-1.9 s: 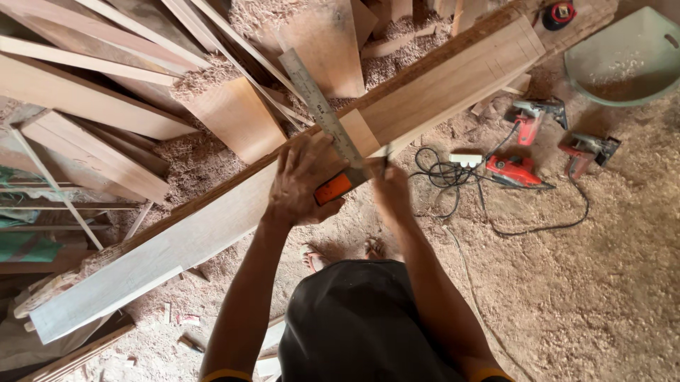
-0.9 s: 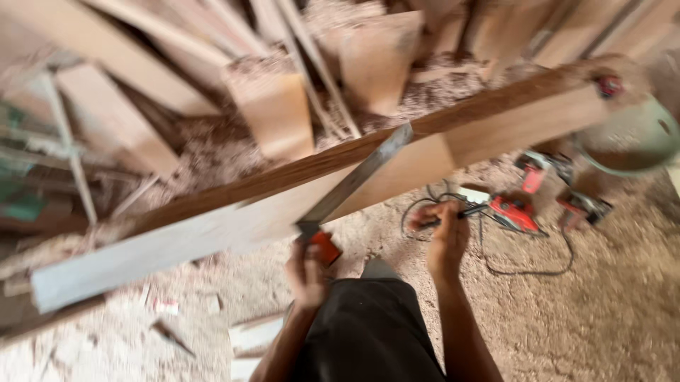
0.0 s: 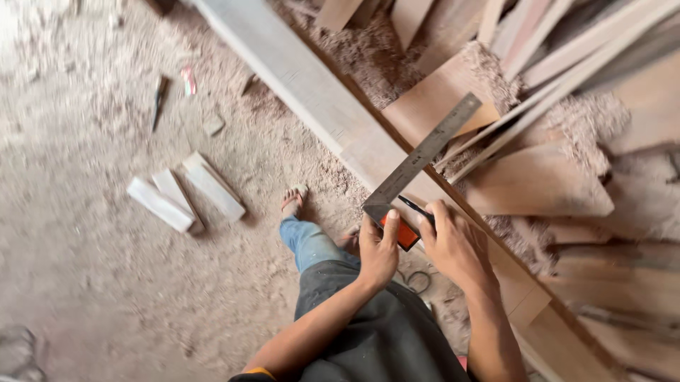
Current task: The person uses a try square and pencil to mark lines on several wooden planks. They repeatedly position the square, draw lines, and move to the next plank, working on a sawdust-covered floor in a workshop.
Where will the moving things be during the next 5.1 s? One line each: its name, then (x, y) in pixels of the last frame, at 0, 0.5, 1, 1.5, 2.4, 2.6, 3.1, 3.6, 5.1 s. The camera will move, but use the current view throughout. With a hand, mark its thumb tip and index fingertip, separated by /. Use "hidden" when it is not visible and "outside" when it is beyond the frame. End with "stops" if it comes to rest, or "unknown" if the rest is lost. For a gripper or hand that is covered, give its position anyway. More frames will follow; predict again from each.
steel try square with orange handle: (409, 170) (407, 169) (407, 169) (414, 156) (395, 149) (394, 150) (393, 150) (388, 161) (335, 197)
black pencil: (425, 214) (428, 211) (429, 211) (395, 152) (452, 157) (452, 159) (439, 152) hidden (471, 251)
left hand: (393, 214)/(393, 209) (396, 208)/(396, 208) (396, 208)/(396, 208) (396, 205)/(392, 203) (381, 189)/(383, 190) (381, 189)/(384, 190) (382, 190)/(383, 190) (382, 192)/(380, 191) (368, 230)/(357, 221)
right hand: (422, 218)/(431, 211) (425, 217)/(435, 209) (424, 217)/(436, 209) (381, 161)/(381, 169) (437, 151)/(421, 161) (437, 153)/(422, 161) (423, 145)/(411, 155) (379, 122)/(389, 133) (442, 239)/(455, 207)

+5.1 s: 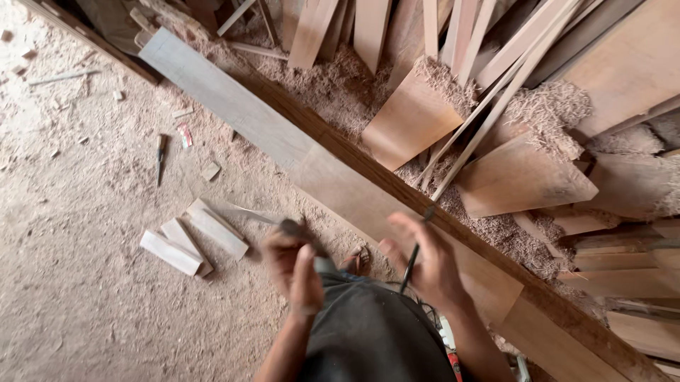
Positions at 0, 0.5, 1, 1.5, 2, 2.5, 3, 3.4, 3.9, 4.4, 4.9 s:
steel try square with orange handle: (271, 223) (356, 220) (335, 211) (334, 212) (334, 205) (322, 168) (325, 225) (324, 218) (477, 141) (413, 279) (469, 289)
black pencil: (414, 255) (435, 219) (418, 219) (418, 216) (418, 212) (342, 168) (352, 156) hidden hidden hidden outside
left hand: (308, 249)/(295, 242) (406, 233)/(411, 216) (407, 214)/(405, 190) (411, 211)/(405, 190) (411, 210)/(405, 186) (366, 169)/(385, 139) (413, 217)/(410, 198) (405, 197)/(408, 174) (476, 120)/(489, 132) (436, 242)/(440, 218) (465, 270)/(477, 240)
right hand: (383, 247)/(395, 215) (417, 210)/(416, 199) (402, 218)/(400, 201) (398, 219)/(399, 199) (400, 214)/(400, 197) (337, 186)/(342, 188) (339, 164)/(361, 178) (330, 202)/(336, 205) (421, 267)/(432, 276) (370, 322)/(381, 341) outside

